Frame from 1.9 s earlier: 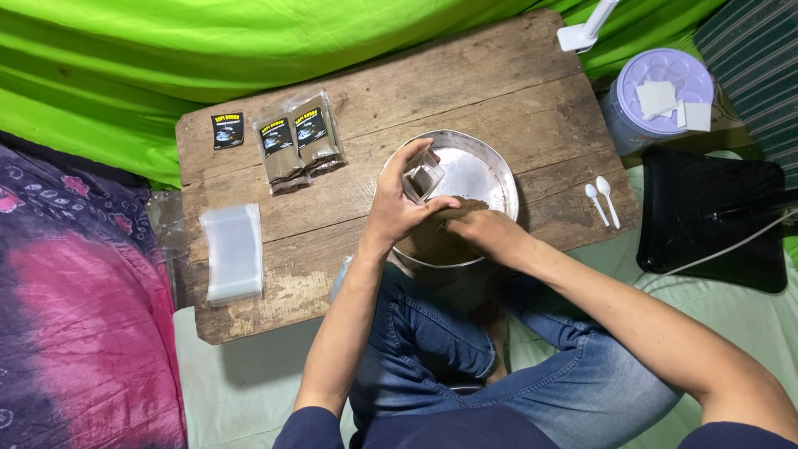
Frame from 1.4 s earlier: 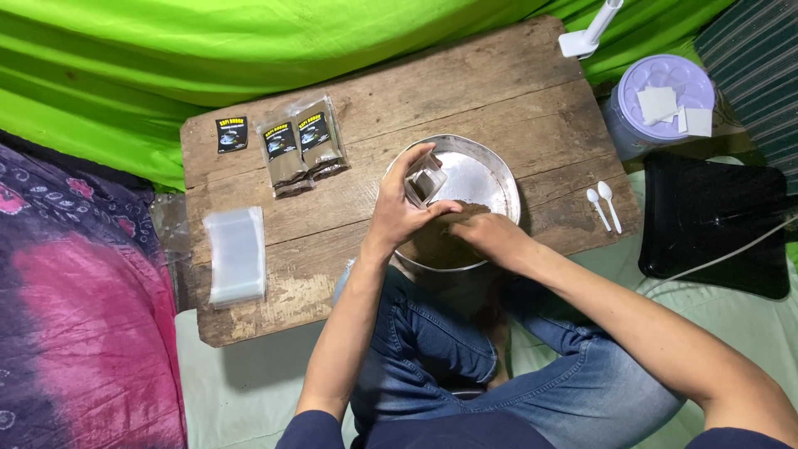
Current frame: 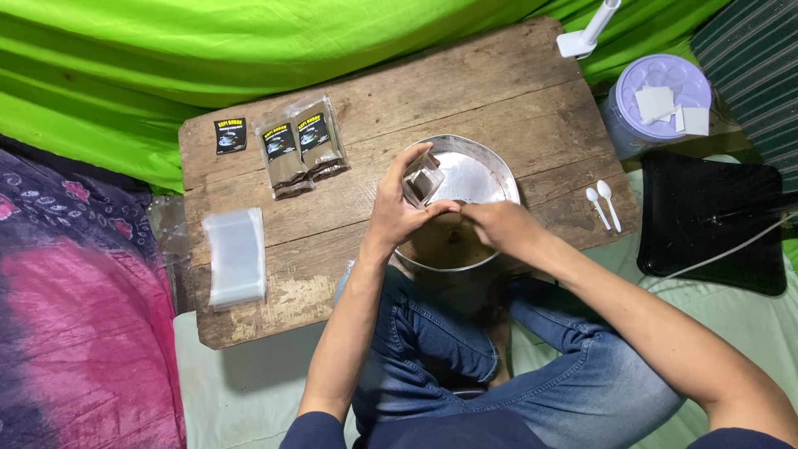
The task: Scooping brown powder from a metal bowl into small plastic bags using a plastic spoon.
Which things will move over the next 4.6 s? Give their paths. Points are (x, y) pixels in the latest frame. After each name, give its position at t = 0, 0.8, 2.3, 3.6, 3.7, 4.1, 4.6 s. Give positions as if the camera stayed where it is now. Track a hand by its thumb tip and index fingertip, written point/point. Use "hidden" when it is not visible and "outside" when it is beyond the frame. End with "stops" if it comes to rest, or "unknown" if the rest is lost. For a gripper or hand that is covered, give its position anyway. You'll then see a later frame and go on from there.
white plastic spoon: (459, 218) (473, 220) (505, 192) (469, 234) (465, 244) (473, 230) (472, 226)
left hand: (462, 210)/(430, 145) (456, 200)/(424, 142) (455, 185)/(431, 149) (470, 203)/(438, 150) stops
right hand: (479, 221)/(465, 213) (479, 209)/(474, 214) (517, 173)/(513, 177) (475, 236)/(473, 239) (476, 252)/(478, 250) (484, 235)/(481, 234) (483, 223)/(473, 222)

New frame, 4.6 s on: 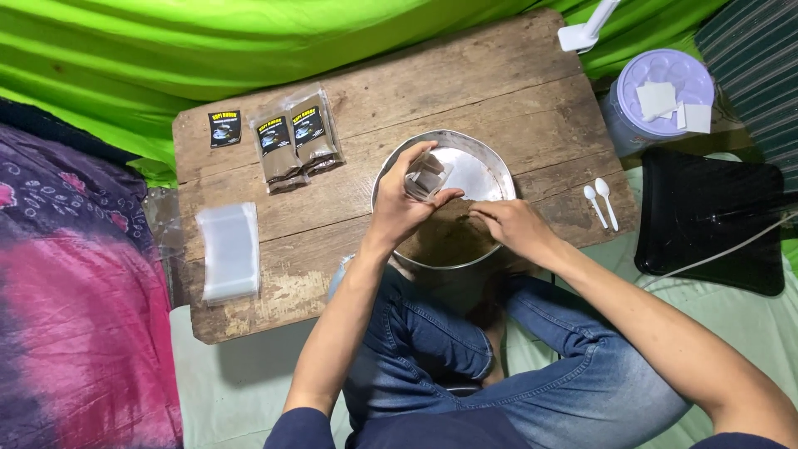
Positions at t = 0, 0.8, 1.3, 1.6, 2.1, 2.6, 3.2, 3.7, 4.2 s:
white plastic spoon: (468, 217) (472, 213) (474, 212) (479, 208) (489, 200) (471, 221) (475, 223) (474, 224) (470, 219)
right hand: (479, 215)/(469, 213) (482, 209)/(474, 207) (482, 207)/(474, 208) (484, 201)/(481, 201) (497, 191)/(495, 188) (476, 221)/(476, 218) (485, 221)/(482, 221) (478, 224)/(481, 222) (477, 210)/(476, 206)

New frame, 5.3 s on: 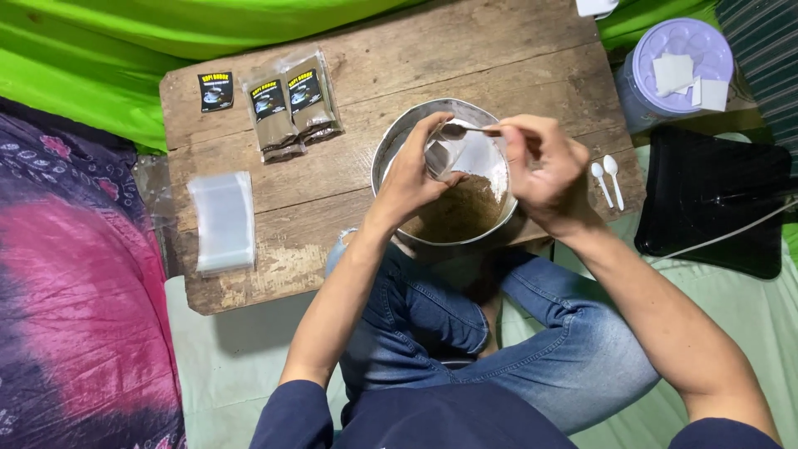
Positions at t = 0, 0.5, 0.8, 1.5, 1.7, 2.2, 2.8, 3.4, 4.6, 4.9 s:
white plastic spoon: (480, 130) (474, 191) (464, 196) (472, 184) (475, 178) (466, 185) (465, 182) (460, 187) (462, 196) (457, 199)
left hand: (468, 182)/(451, 114) (465, 171)/(445, 108) (466, 172)/(445, 109) (464, 173)/(445, 111) (465, 175)/(446, 111) (463, 174)/(447, 113) (466, 174)/(446, 111) (465, 173)/(446, 112) (462, 167)/(442, 109) (461, 161)/(442, 108)
right hand: (508, 126)/(505, 121) (484, 188)/(481, 186) (473, 200)/(471, 202) (487, 189)/(475, 187) (486, 183)/(477, 178) (482, 192)/(473, 187) (477, 187)/(470, 183) (472, 197)/(471, 194) (475, 203)/(476, 204) (466, 206)/(462, 207)

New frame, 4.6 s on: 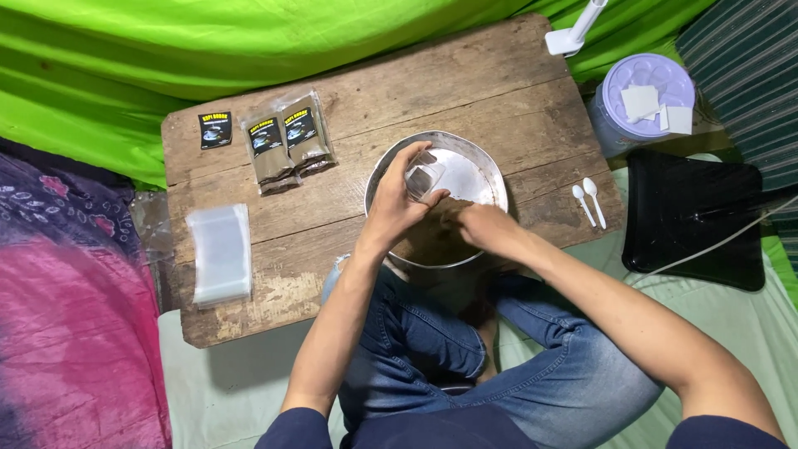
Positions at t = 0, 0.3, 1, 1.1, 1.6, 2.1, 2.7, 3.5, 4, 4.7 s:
small clear plastic bag with brown powder: (423, 177) (419, 176) (409, 173) (402, 166) (384, 168) (387, 171) (379, 167) (383, 167) (400, 170) (420, 175)
white plastic spoon: (453, 222) (448, 225) (445, 216) (445, 220) (451, 215) (433, 206) (433, 178) (458, 181) (497, 168) (506, 147)
left hand: (449, 195)/(428, 143) (447, 189)/(427, 142) (442, 190)/(414, 142) (437, 185)/(406, 136) (433, 186)/(391, 133) (430, 185)/(393, 139) (425, 177)/(384, 137) (427, 177)/(387, 136) (442, 191)/(405, 141) (461, 202)/(426, 145)
right hand: (466, 228)/(466, 230) (457, 231)/(452, 232) (457, 222)/(456, 221) (453, 230)/(453, 232) (457, 214)/(455, 222) (439, 208)/(434, 210) (442, 170)/(437, 157) (469, 168)/(469, 161) (514, 158)/(516, 146) (531, 134)/(538, 123)

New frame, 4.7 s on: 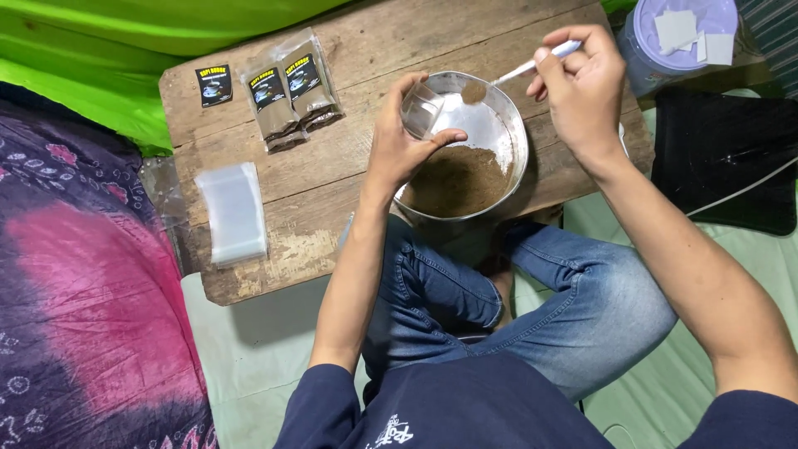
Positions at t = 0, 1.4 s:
white plastic spoon: (515, 72) (468, 184)
left hand: (465, 139)/(426, 76) (456, 120)/(414, 68)
right hand: (544, 56)/(552, 41) (485, 178)/(468, 174)

